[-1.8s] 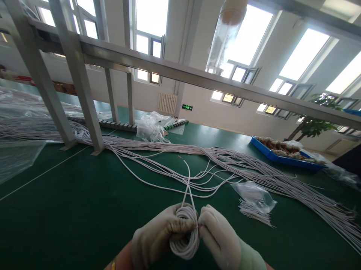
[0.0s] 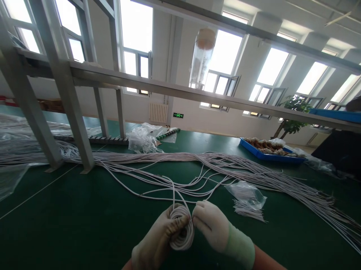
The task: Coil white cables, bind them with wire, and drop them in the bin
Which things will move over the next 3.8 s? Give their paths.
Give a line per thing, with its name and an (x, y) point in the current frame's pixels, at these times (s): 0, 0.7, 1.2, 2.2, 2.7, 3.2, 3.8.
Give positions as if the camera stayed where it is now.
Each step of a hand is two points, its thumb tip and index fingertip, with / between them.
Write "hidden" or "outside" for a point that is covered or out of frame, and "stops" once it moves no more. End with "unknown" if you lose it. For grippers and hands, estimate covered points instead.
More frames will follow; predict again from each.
coiled white cable: (181, 228) (180, 228) (179, 226) (180, 226) (176, 219) (182, 217) (178, 221)
left hand: (189, 221)/(185, 212) (187, 217)/(184, 210) (188, 223)/(185, 214) (184, 212)/(187, 209) (179, 229)/(177, 213) (176, 232)/(175, 221) (179, 208)/(182, 205)
right hand: (193, 219)/(193, 225) (192, 217)/(192, 222) (195, 221)/(190, 218) (191, 216)/(186, 220) (180, 241)/(170, 227) (182, 223)/(178, 215) (183, 217)/(178, 210)

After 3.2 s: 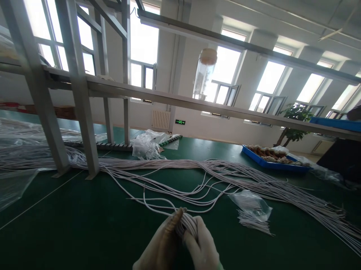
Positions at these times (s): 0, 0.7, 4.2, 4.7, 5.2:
coiled white cable: (186, 227) (182, 231) (189, 254) (189, 245) (194, 250)
left hand: (181, 243)/(179, 231) (184, 216)/(186, 214) (187, 227)/(194, 233) (189, 232)/(191, 227) unknown
right hand: (187, 233)/(182, 225) (187, 227)/(182, 220) (201, 241)/(193, 240) (188, 251)/(193, 212) (199, 229)/(190, 215)

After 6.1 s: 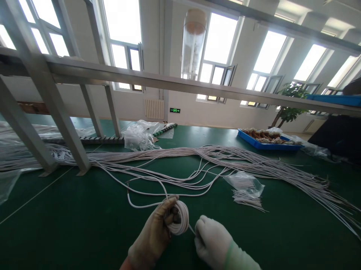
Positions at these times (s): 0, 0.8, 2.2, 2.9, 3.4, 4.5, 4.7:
coiled white cable: (178, 218) (176, 215) hidden (184, 224) stops
short white tie wire: (191, 229) (189, 227) (193, 216) (189, 207) stops
right hand: (199, 243)/(195, 237) (200, 241)/(195, 232) (194, 221)/(192, 220) (195, 207)/(189, 210) (194, 208)/(186, 208) (190, 208)/(184, 207) (193, 210)/(187, 211)

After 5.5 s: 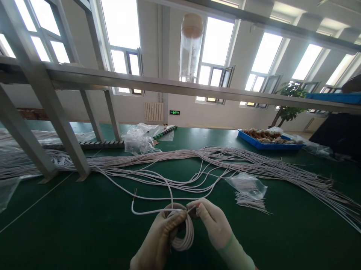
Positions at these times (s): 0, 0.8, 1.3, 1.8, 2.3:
coiled white cable: (182, 231) (179, 234) (180, 235) (182, 243) (187, 235)
short white tie wire: (191, 209) (189, 212) (189, 214) (192, 224) (196, 219)
left hand: (184, 207)/(184, 209) (180, 209)/(183, 210) (182, 212)/(186, 211) (189, 224)/(191, 218) (201, 226)/(195, 219)
right hand: (195, 205)/(189, 213) (192, 216)/(192, 220) (192, 217)/(190, 221) (197, 228)/(195, 228) (198, 220)/(197, 222)

